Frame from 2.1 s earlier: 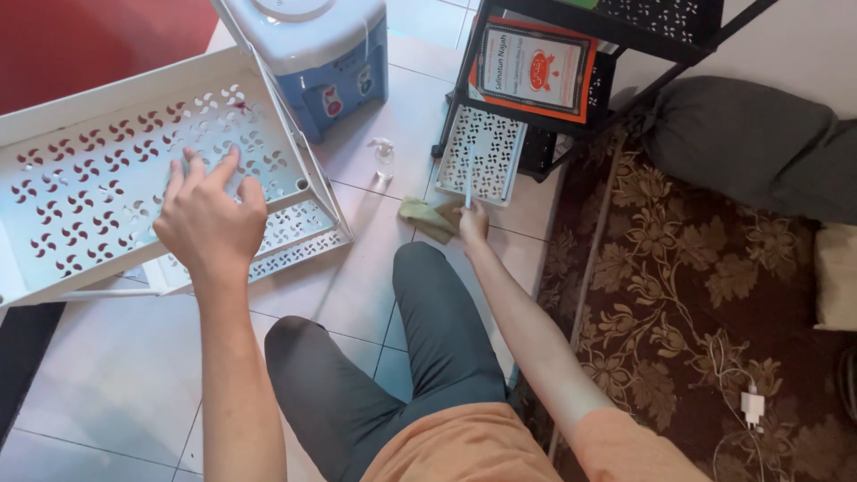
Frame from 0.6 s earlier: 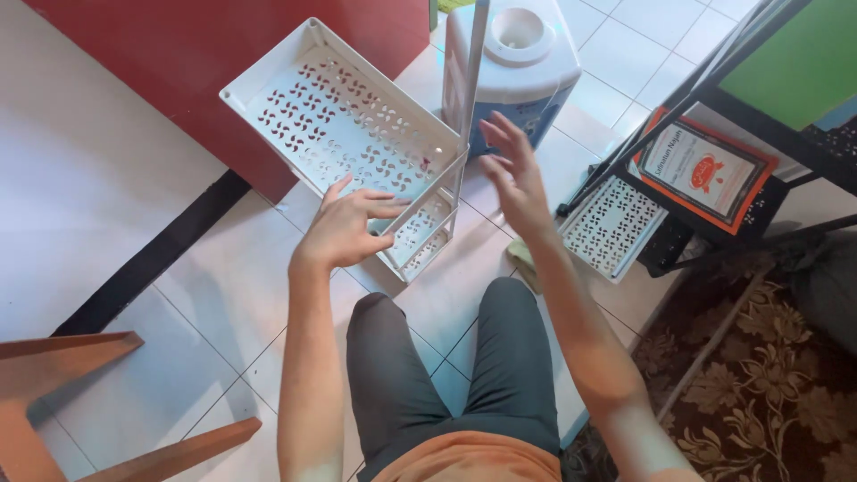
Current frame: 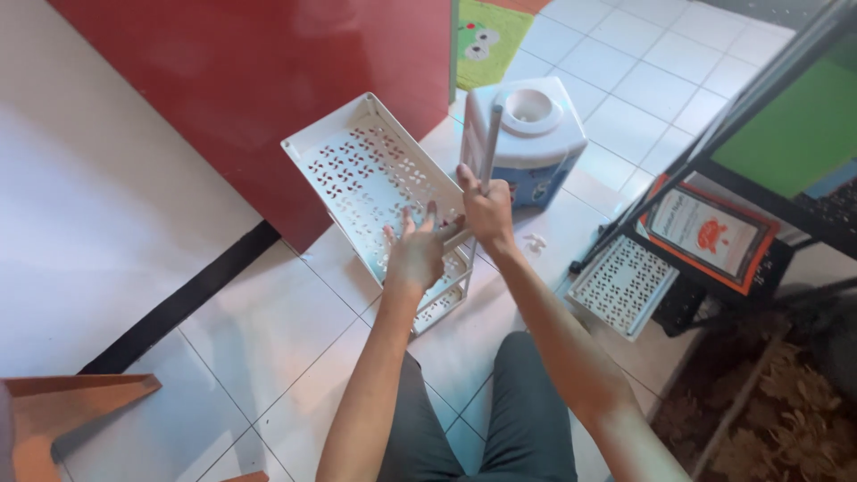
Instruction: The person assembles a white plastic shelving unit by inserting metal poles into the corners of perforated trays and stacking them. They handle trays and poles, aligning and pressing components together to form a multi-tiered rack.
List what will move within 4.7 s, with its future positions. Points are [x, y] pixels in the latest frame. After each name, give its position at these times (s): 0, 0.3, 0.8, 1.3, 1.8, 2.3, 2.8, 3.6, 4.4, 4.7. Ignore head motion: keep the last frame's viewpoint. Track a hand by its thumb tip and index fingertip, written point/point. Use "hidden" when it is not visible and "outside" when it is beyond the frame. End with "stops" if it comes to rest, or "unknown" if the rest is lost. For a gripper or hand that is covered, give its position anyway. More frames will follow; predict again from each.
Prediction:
white perforated plastic tray: [375, 181] [383, 178] [386, 171] [390, 164] [390, 165] [395, 168] [393, 165] [396, 163] [398, 164] [414, 157]
white tiered rack with poles: [435, 278] [439, 272] [438, 272] [445, 267] [442, 266] [445, 268] [443, 265] [446, 264] [450, 267] [461, 261]
white metal pole: [489, 161] [501, 153] [501, 151] [501, 149] [497, 149] [492, 139] [495, 221] [479, 257] [561, 256] [585, 284]
right hand: [467, 169]/[470, 202] [476, 179]/[482, 197] [469, 167]/[485, 195] [477, 209]/[492, 203] [467, 221]/[489, 198] [485, 203]/[493, 188] [505, 277]/[502, 272] [492, 306]/[494, 308] [546, 310]/[531, 310] [574, 313]/[566, 310]

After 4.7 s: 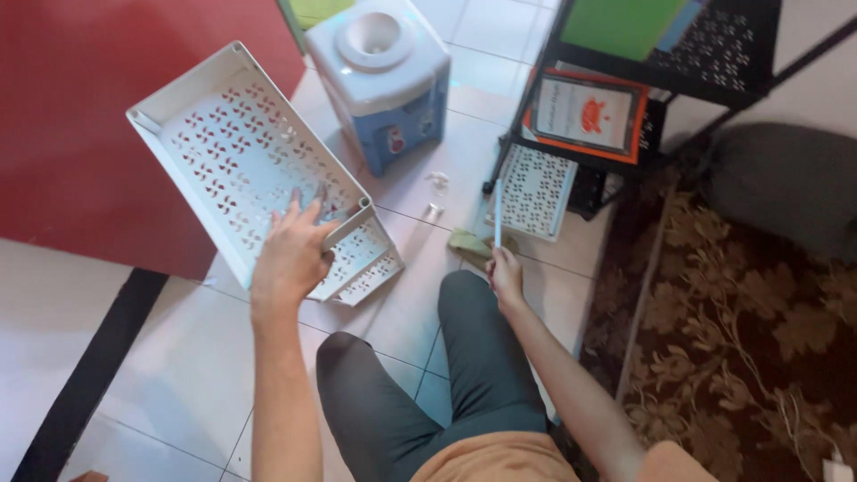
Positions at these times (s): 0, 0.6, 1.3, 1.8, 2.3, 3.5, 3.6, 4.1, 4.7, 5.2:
white perforated plastic tray: [248, 163] [254, 154] [248, 190] [244, 194] [242, 192] [244, 207] [246, 201] [251, 198] [256, 216] [262, 201]
white tiered rack with poles: [351, 254] [359, 247] [303, 300] [307, 305] [277, 314] [274, 326] [271, 322] [274, 320] [282, 333] [285, 321]
white metal pole: [498, 217] [499, 191] hidden hidden hidden hidden hidden hidden hidden hidden
left hand: [324, 253]/[340, 223] [331, 245]/[343, 205] [376, 236]/[357, 239] [364, 263]/[338, 266] [352, 250]/[335, 271] [333, 257]/[328, 280] [329, 261]/[323, 285] [332, 259]/[326, 282] [334, 262]/[327, 289] [351, 263]/[335, 281]
right hand: [496, 249]/[489, 248] [475, 230]/[492, 209] [351, 236]/[354, 242] [342, 282]/[346, 277] [323, 303]/[336, 267] [317, 285]/[331, 257] [319, 279]/[325, 274] [331, 304]/[324, 268] [329, 293]/[332, 252] [346, 296]/[339, 282]

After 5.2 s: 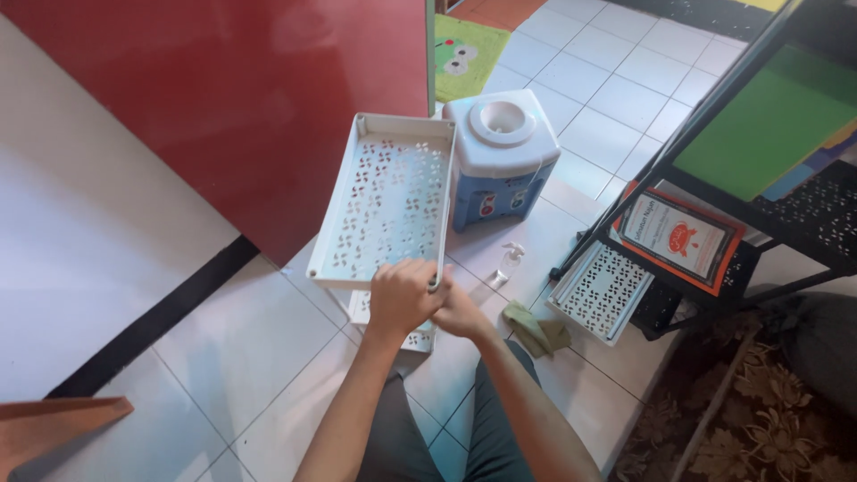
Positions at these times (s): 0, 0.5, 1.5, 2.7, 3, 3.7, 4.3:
white perforated plastic tray: [388, 201] [384, 186] [395, 196] [397, 179] [403, 174] [386, 196] [386, 193]
white tiered rack with poles: [368, 305] [373, 294] [381, 302] [381, 290] [406, 289] [362, 268] [368, 266]
left hand: [448, 272]/[428, 283] [445, 250]/[432, 265] [459, 257]/[447, 271] [450, 253]/[432, 265] [419, 243]/[403, 232] [472, 268]/[452, 277] [473, 267]/[456, 276]
right hand: [420, 305]/[416, 291] [414, 269]/[436, 253] [427, 271]/[445, 254] [433, 277]/[430, 271] [438, 277]/[443, 278] [482, 276]/[489, 265] [442, 277]/[443, 269]

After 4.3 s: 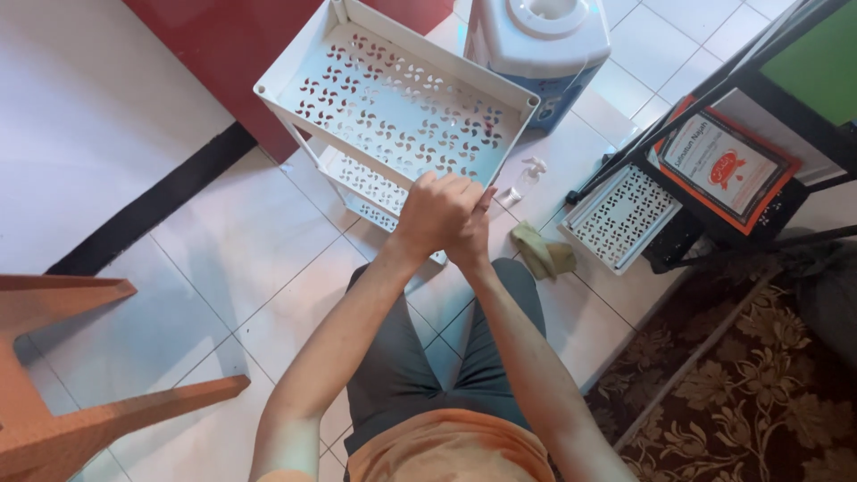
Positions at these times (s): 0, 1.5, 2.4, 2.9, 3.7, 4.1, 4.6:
white perforated plastic tray: [398, 100] [414, 126] [441, 102] [450, 101] [421, 96] [436, 92] [464, 104]
white tiered rack with poles: [372, 185] [415, 211] [393, 217] [383, 214] [393, 212] [390, 212] [429, 224]
left hand: [490, 195]/[470, 202] [346, 170]/[280, 158] [415, 231]/[368, 197] [474, 226]/[461, 217] [465, 189]/[445, 204] [470, 192]/[450, 207] [413, 182]/[397, 161]
right hand: [451, 204]/[453, 196] [506, 189]/[504, 194] [491, 162]/[497, 146] [427, 234]/[444, 215] [439, 224]/[429, 217] [437, 220]/[442, 223] [473, 225]/[475, 215]

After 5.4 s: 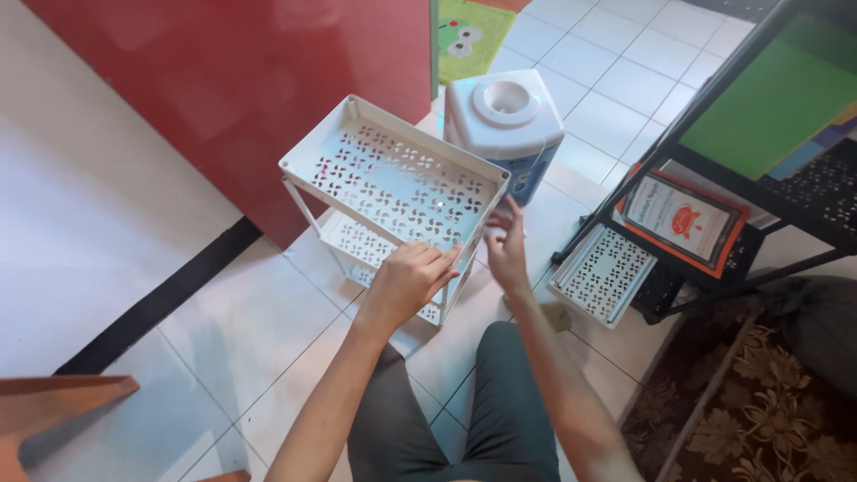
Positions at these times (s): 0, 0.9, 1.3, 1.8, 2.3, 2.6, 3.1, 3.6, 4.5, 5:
white perforated plastic tray: [395, 181] [401, 178] [400, 177] [402, 172] [460, 163] [441, 146] [492, 214] [609, 319] [614, 305] [608, 272]
white metal pole: hidden hidden hidden hidden [471, 273] [471, 269] [461, 276] [451, 282] stops
left hand: [455, 274]/[457, 249] [495, 241]/[482, 244] [485, 234]/[469, 245] [489, 243]/[476, 251] [492, 236]/[480, 242] [478, 234]/[456, 252] [478, 356]/[472, 354] [536, 387]/[518, 341] [507, 387]/[496, 349] [502, 385]/[498, 358]
right hand: [488, 231]/[507, 196] [449, 252]/[468, 230] [447, 264]/[443, 251] [442, 256]/[483, 230] [455, 261]/[459, 272] [461, 265]/[461, 266] [570, 318]/[568, 284] [611, 413]/[609, 388] [609, 385]/[619, 369] [615, 315]/[621, 311]

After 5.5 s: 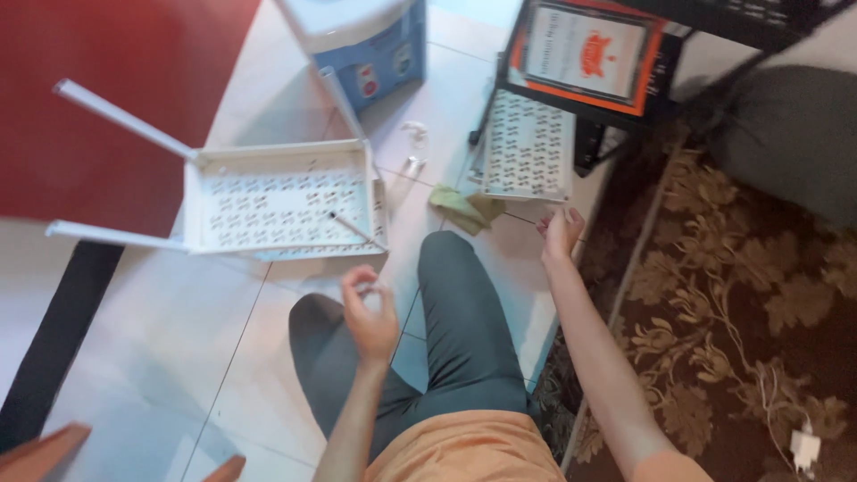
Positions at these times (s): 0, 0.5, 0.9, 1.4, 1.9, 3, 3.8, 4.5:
white tiered rack with poles: [281, 201] [294, 188] [303, 189] [296, 193] [295, 191] [302, 199] [312, 182] [304, 183]
white metal pole: [352, 229] [370, 217] [382, 215] [369, 222] [373, 228] [466, 161] hidden hidden
left hand: [385, 283]/[370, 270] [348, 220]/[342, 184] [347, 216]/[345, 184] [356, 222]/[345, 189] [349, 229]/[344, 192] [348, 223]/[347, 191] [384, 254]/[391, 208] [359, 229]/[337, 199]
right hand: [557, 207]/[569, 206] [357, 218]/[358, 219] [360, 216]/[383, 234] [352, 232]/[380, 241] [353, 243]/[383, 249] [463, 201]/[462, 194] [402, 201]/[415, 171] [373, 200]/[387, 221]

